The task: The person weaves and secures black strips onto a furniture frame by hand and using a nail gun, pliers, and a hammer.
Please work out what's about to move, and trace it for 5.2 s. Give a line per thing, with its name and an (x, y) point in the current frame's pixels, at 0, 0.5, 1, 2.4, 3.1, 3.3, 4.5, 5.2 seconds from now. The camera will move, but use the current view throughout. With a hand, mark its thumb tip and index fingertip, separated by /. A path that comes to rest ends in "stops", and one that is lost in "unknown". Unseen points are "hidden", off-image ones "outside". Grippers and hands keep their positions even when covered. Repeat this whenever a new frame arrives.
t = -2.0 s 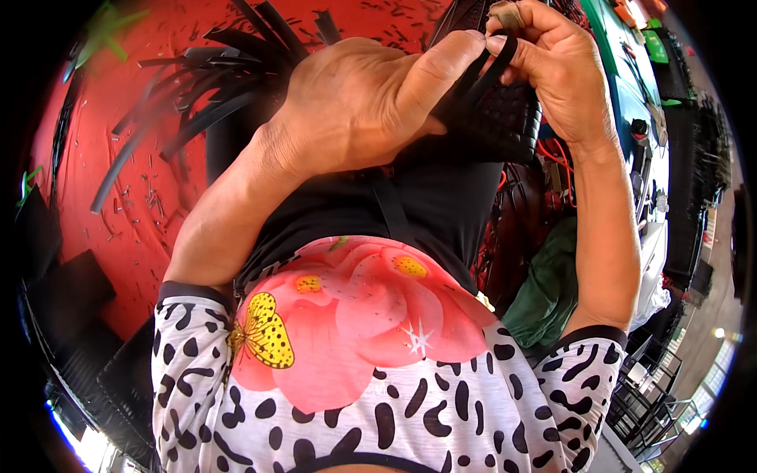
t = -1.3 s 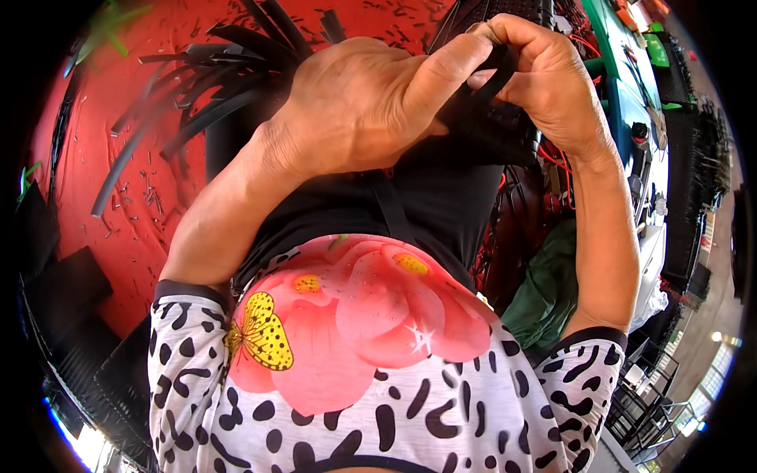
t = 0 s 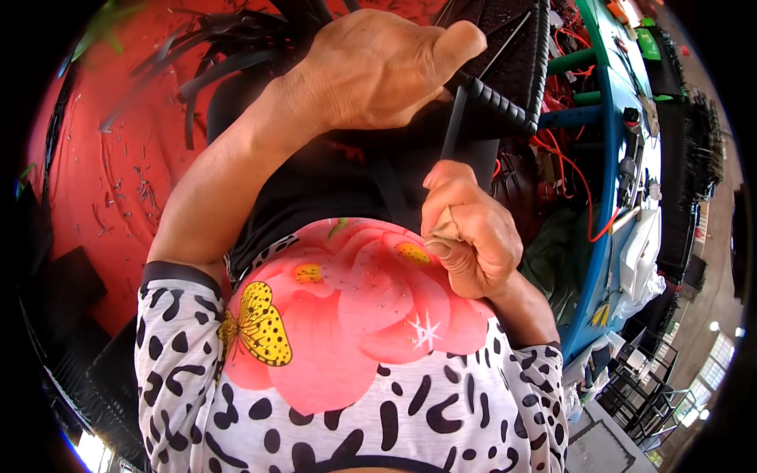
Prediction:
black woven furniture frame: (497, 77) (495, 71) (494, 64) (480, 43) (475, 100) (480, 97) (483, 93) (497, 86)
black weaving strip: (454, 123) (452, 119) (492, 187) (491, 104) (477, 78) (474, 67) (438, 65) (467, 29)
left hand: (434, 77)/(468, 39) (442, 82)/(459, 62) (443, 84)/(456, 67) (443, 78)/(437, 70) (437, 90)/(435, 68) (434, 89)/(434, 69) (400, 85)/(439, 67) (419, 85)/(456, 56)
right hand: (418, 249)/(438, 232) (416, 189)/(434, 182) (498, 173)/(485, 159) (470, 112)/(476, 119) (475, 65)/(436, 52) (479, 88)/(446, 89) (443, 91)/(421, 88) outside

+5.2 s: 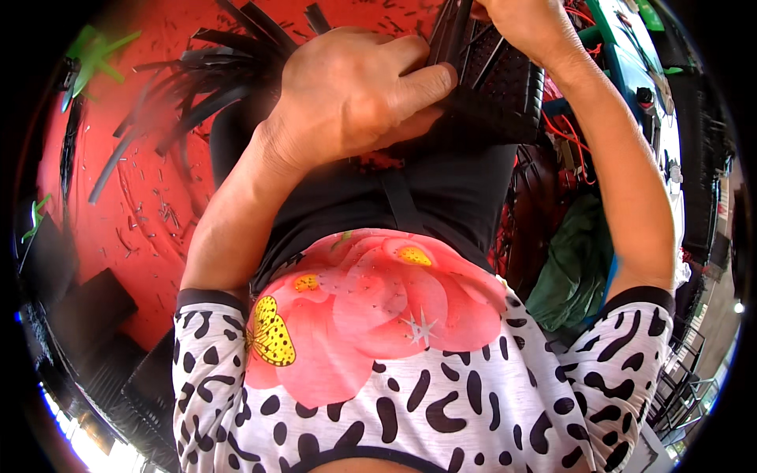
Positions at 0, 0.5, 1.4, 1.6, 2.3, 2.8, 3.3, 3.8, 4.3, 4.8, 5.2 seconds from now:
black woven furniture frame: (491, 95) (447, 102) (437, 102) (426, 105) (407, 92) (413, 96) (414, 101) outside outside outside (384, 18)
black weaving strip: (452, 35) (430, 50) (430, 50) (421, 53) (409, 45) (406, 49) (410, 43) (410, 59) (412, 91) (425, 61) (388, 65)
left hand: (410, 104)/(441, 70) (370, 94)/(392, 70) (393, 86)/(394, 77) (391, 80)/(363, 85) (372, 76)/(368, 80) (369, 82)/(358, 88) (375, 96)/(383, 77) (394, 95)/(370, 89) (399, 142)/(365, 130) (413, 104)/(399, 70) (276, 98)/(327, 28)
right hand: outside outside outside outside outside outside outside outside (430, 14)/outside outside (396, 82)/(407, 42)

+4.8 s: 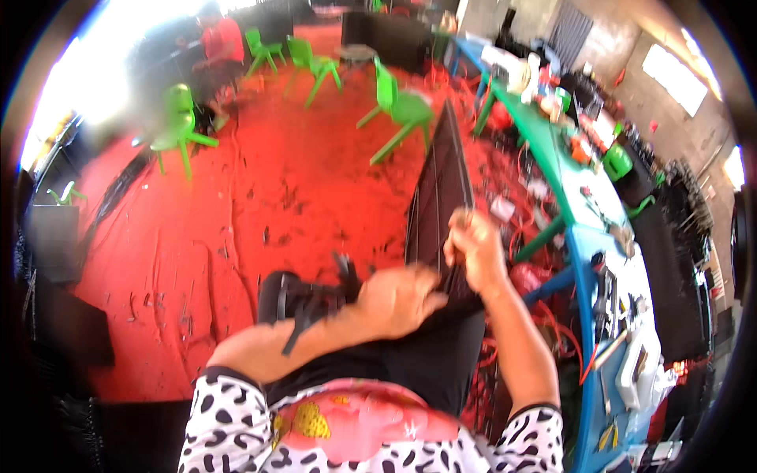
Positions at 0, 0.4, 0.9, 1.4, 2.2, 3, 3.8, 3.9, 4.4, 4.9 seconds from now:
black woven furniture frame: (435, 219) (438, 250) (430, 265) (430, 265) (438, 273) (445, 303) (445, 308) (443, 308) (447, 301) (452, 280)
black weaving strip: (450, 274) (435, 277) (447, 280) (465, 267) (462, 277) hidden hidden hidden hidden (455, 260)
left hand: (443, 300)/(437, 279) (411, 286)/(428, 260) (433, 355)/(441, 349) (427, 324)/(428, 317) (411, 302)/(411, 287) (438, 297)/(417, 289) (439, 294)/(415, 285) (438, 293)/(413, 285) (445, 293)/(422, 283) (443, 292)/(421, 279)
right hand: (450, 223)/(449, 218) (438, 287)/(447, 266) (435, 291)/(436, 272) (453, 270)/(450, 276) (460, 281)/(457, 299) (436, 312)/(463, 281) (413, 332)/(412, 320) (427, 329)/(427, 318) (411, 311)/(473, 301) (480, 293)/(497, 274)

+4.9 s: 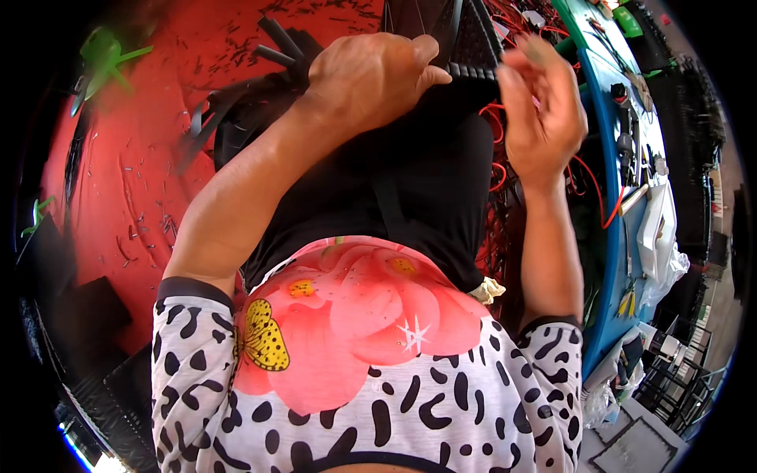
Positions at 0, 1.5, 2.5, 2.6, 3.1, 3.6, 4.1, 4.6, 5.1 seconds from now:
black woven furniture frame: (450, 59) outside outside outside outside outside outside outside outside
black weaving strip: (450, 30) hidden hidden hidden hidden hidden outside outside outside
left hand: (439, 74)/(404, 58) (416, 120)/(415, 117) (407, 12)/(396, 3) (397, 5)/outside outside outside outside outside outside
right hand: (496, 71)/(518, 45) (415, 72)/(418, 57) (348, 199)/(350, 198) (343, 190)/(344, 189) (331, 141)/(328, 141) (373, 94)/(360, 88) outside outside outside

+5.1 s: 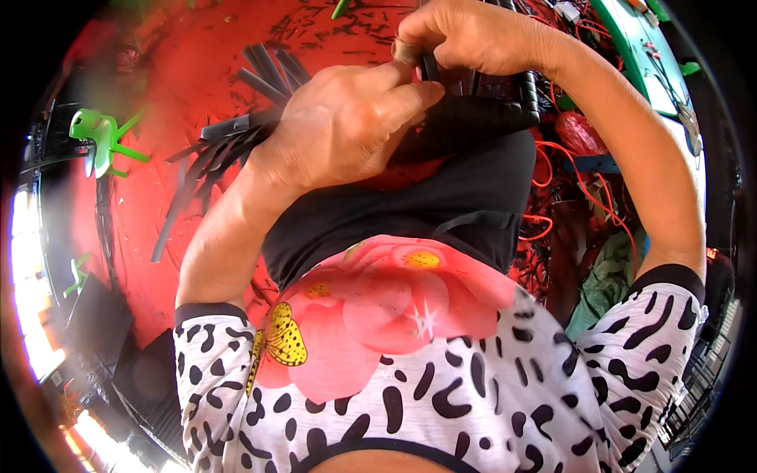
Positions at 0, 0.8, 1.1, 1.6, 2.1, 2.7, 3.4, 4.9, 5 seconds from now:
black woven furniture frame: (473, 101) (474, 101) (473, 103) (454, 45) (467, 39) (492, 80) (508, 65) (524, 69) (528, 71)
black weaving strip: (428, 66) (422, 77) (428, 72) (429, 104) (454, 102) (462, 56) hidden hidden hidden
left hand: (402, 106)/(434, 86) (397, 102)/(427, 82) (398, 107)/(428, 87) (398, 104)/(422, 84) (426, 100)/(449, 49) (453, 90)/(455, 47) (458, 88)/(471, 67) (485, 44)/(493, 32) (481, 46)/(488, 33)
right hand: (434, 72)/(415, 73) (436, 96)/(405, 102) (443, 89)/(404, 89) (426, 123)/(439, 101) (460, 109)/(483, 108) (458, 42)/(464, 44) (584, 67)/(601, 50) (618, 127)/(644, 120) (661, 174)/(680, 176)

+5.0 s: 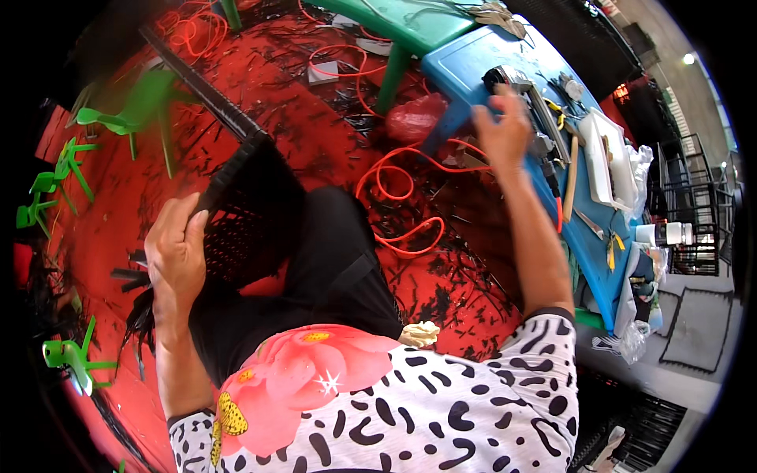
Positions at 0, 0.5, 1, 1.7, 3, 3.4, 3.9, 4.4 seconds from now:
black woven furniture frame: (242, 183) (221, 174) (206, 174) (195, 165) (222, 180) (244, 223) (239, 175) (241, 180)
gray pneumatic nail gun: (535, 118) (531, 102) (480, 70) (246, 185) (489, 134) (504, 109) (498, 90) (498, 90)
left hand: (197, 209)/(195, 193) (206, 212)/(200, 197) (215, 200)/(204, 193) (209, 206)/(211, 189) (205, 231)/(204, 207) (205, 284)/(205, 254) (193, 291)/(187, 247) (184, 279)/(180, 234)
right hand: (471, 105)/(493, 84) (519, 112)/(528, 101) (492, 134)/(492, 124) (314, 279)/(326, 257) (487, 141)/(487, 115) (499, 120)/(511, 103) (562, 115)/(569, 119) (615, 247)/(619, 246)

